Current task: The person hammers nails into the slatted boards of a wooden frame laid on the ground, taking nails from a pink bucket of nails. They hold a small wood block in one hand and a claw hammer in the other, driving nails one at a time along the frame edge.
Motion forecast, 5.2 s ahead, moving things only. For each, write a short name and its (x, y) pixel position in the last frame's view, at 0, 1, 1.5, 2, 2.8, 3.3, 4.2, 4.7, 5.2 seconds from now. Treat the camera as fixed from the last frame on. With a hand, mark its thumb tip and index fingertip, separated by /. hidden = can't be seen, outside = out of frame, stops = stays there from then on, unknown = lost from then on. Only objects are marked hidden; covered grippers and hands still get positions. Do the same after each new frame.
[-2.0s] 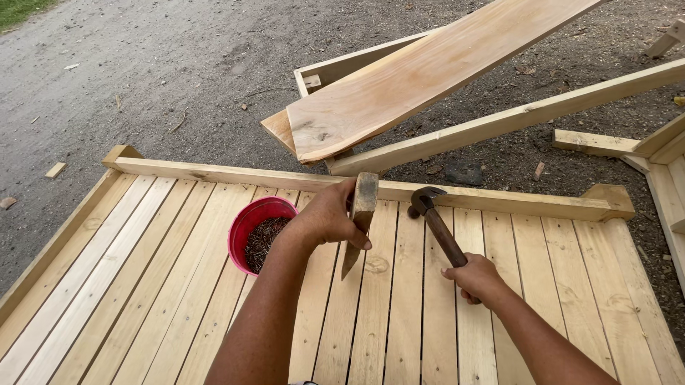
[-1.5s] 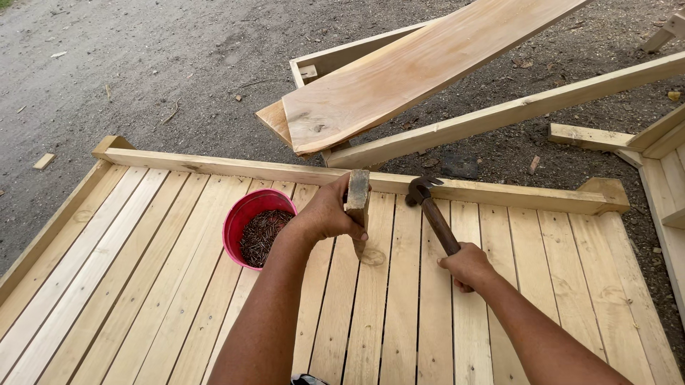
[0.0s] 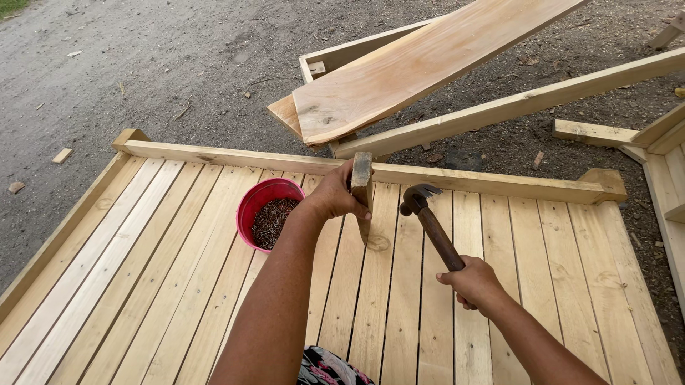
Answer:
claw hammer with dark wooden handle: (435, 232) (425, 191) (420, 190) (422, 191) (416, 197) (430, 173) (417, 196) (400, 194) (434, 178)
left hand: (372, 218)/(369, 161) (371, 221)/(370, 171) (375, 223)/(375, 174) (374, 224)/(373, 176) (395, 209)/(379, 170) (384, 205)/(374, 165) (382, 207)/(373, 172) (372, 205)/(362, 179) (376, 204)/(366, 166)
right hand: (440, 278)/(450, 278) (428, 250)/(450, 253) (429, 251)/(448, 253) (427, 253)/(449, 255) (425, 254)/(445, 259) (432, 241)/(452, 247) (428, 258)/(447, 262) (419, 255)/(435, 255) (441, 245)/(460, 248)

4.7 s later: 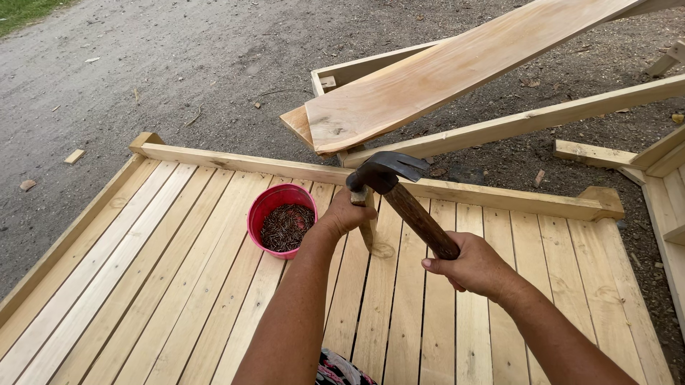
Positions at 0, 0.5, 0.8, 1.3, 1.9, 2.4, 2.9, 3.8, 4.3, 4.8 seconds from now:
claw hammer with dark wooden handle: (405, 204) (438, 189) (428, 191) (430, 183) (428, 192) (422, 207) (418, 208) (415, 213) (451, 203) (442, 199)
left hand: (376, 215)/(368, 189) (381, 213)/(373, 177) (381, 213)/(372, 175) (381, 213)/(372, 175) (381, 214)/(372, 177) (385, 215)/(374, 180) (385, 213)/(376, 179) (386, 215)/(379, 186) (383, 215)/(374, 178) (382, 215)/(373, 179)
right hand: (422, 264)/(438, 265) (444, 254)/(463, 258) (436, 256)/(459, 259) (435, 249)/(455, 253) (443, 256)/(465, 260) (438, 269)/(458, 271) (435, 268)/(452, 269) (432, 269)/(445, 270) (457, 260)/(471, 265) (446, 249)/(461, 256)

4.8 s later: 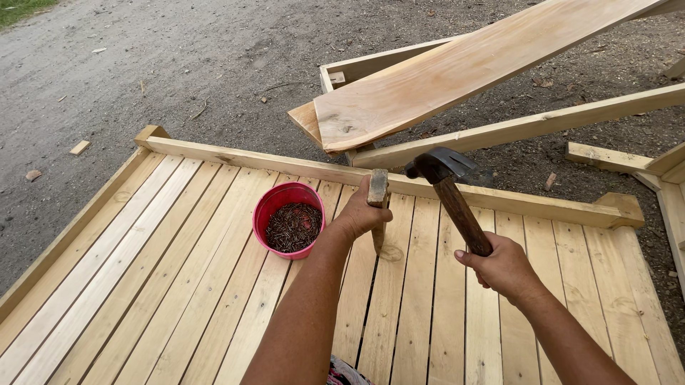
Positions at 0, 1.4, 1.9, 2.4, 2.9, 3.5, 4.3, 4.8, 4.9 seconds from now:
claw hammer with dark wooden handle: (453, 201) (431, 218) (432, 215) (458, 161) (434, 183) (435, 241) (427, 256) stops
tapered wooden wedge block: (379, 207) (381, 208) (381, 208) (380, 208) (382, 208) (388, 206) (391, 213) (394, 213) (401, 213)
left hand: (390, 215)/(381, 178) (392, 218)/(383, 181) (393, 219)/(382, 179) (392, 217)/(382, 178) (394, 215)/(383, 179) (403, 212)/(393, 178) (406, 222)/(397, 187) (402, 223)/(394, 189) (409, 222)/(400, 189)
right hand: (455, 253)/(471, 261) (429, 256)/(438, 259) (427, 252)/(436, 247) (429, 205)/(438, 216) (432, 227)/(444, 233) (438, 283)/(447, 283) (434, 302)/(442, 299) (432, 306)/(438, 307) (432, 306)/(438, 308)

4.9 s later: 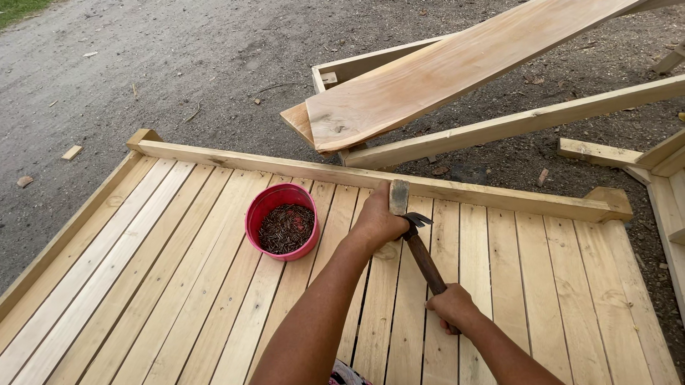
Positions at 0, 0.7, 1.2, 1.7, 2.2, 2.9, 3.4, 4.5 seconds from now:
claw hammer with dark wooden handle: (424, 259) (421, 257) (425, 260) (426, 260) (425, 263) (400, 184) (403, 191) (400, 273)
tapered wooden wedge block: (395, 212) (347, 122) (333, 193) (340, 198) (344, 194) stops
left hand: (402, 220)/(393, 187) (355, 124)/(337, 88) (339, 204)/(331, 170) (347, 208)/(338, 167) (351, 201)/(343, 163) (352, 201)/(344, 165) stops
right hand: (427, 304)/(434, 306) (423, 302)/(431, 304) (428, 307)/(435, 309) (428, 306)/(435, 307) (427, 309)/(436, 309) (396, 248)/(414, 253) (407, 248)/(423, 251) (407, 316)/(417, 316)

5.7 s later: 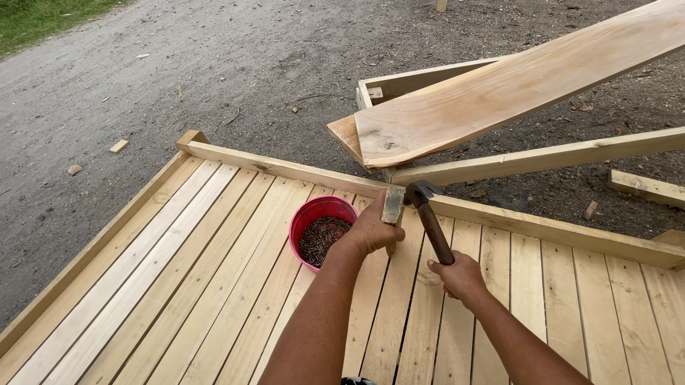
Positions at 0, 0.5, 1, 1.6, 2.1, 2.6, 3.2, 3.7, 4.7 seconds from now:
claw hammer with dark wooden handle: (431, 226) (439, 238) (440, 228) (438, 227) (448, 258) (444, 262) (442, 271) stops
tapered wooden wedge block: (393, 219) (391, 217) (391, 216) (390, 216) (407, 216) (404, 227) (412, 244) (391, 216) (356, 222)
left hand: (400, 235)/(397, 191) (400, 233)/(395, 185) (399, 233)/(394, 186) (398, 232)/(391, 182) (415, 228)/(408, 191) (411, 243)/(408, 206) (431, 268)/(420, 219) (404, 230)/(398, 200) (366, 238)/(364, 198)
right hand: (428, 262)/(437, 266) (433, 274)/(444, 281) (435, 257)/(445, 263) (438, 262)/(447, 267) (446, 300)/(455, 305) (448, 309)/(457, 308) (445, 314)/(453, 312) (447, 317)/(455, 314) (445, 321)/(454, 317)

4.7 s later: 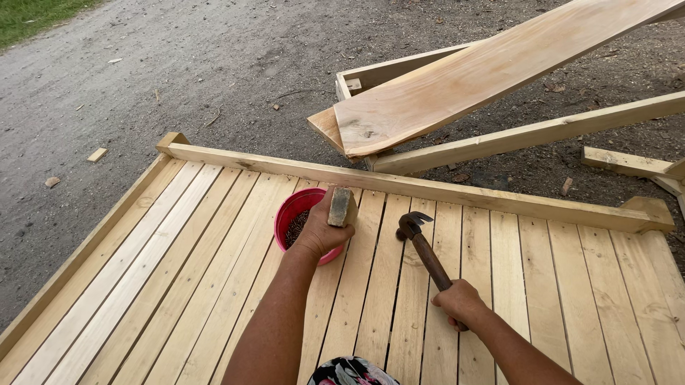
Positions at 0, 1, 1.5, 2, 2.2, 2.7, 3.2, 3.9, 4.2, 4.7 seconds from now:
claw hammer with dark wooden handle: (427, 256) (382, 204) (388, 192) (411, 136) (393, 193) (434, 87) (403, 173) (402, 181) (428, 122) (403, 188)
tapered wooden wedge block: (342, 212) (343, 203) (348, 202) (349, 202) (352, 203) stops
left hand: (353, 227)/(348, 188) (354, 211)/(344, 173) (358, 214)/(350, 178) (357, 215)/(351, 176) (360, 212)/(351, 172) (361, 214)/(353, 180) stops
right hand: (435, 301)/(444, 298) (398, 258)/(410, 254) (404, 242)/(420, 235) (409, 218)/(432, 223) (414, 247)/(427, 244) (415, 190)/(435, 196) (424, 236)/(440, 235) (416, 240)/(435, 242) (412, 203)/(433, 210) (422, 247)/(437, 247)

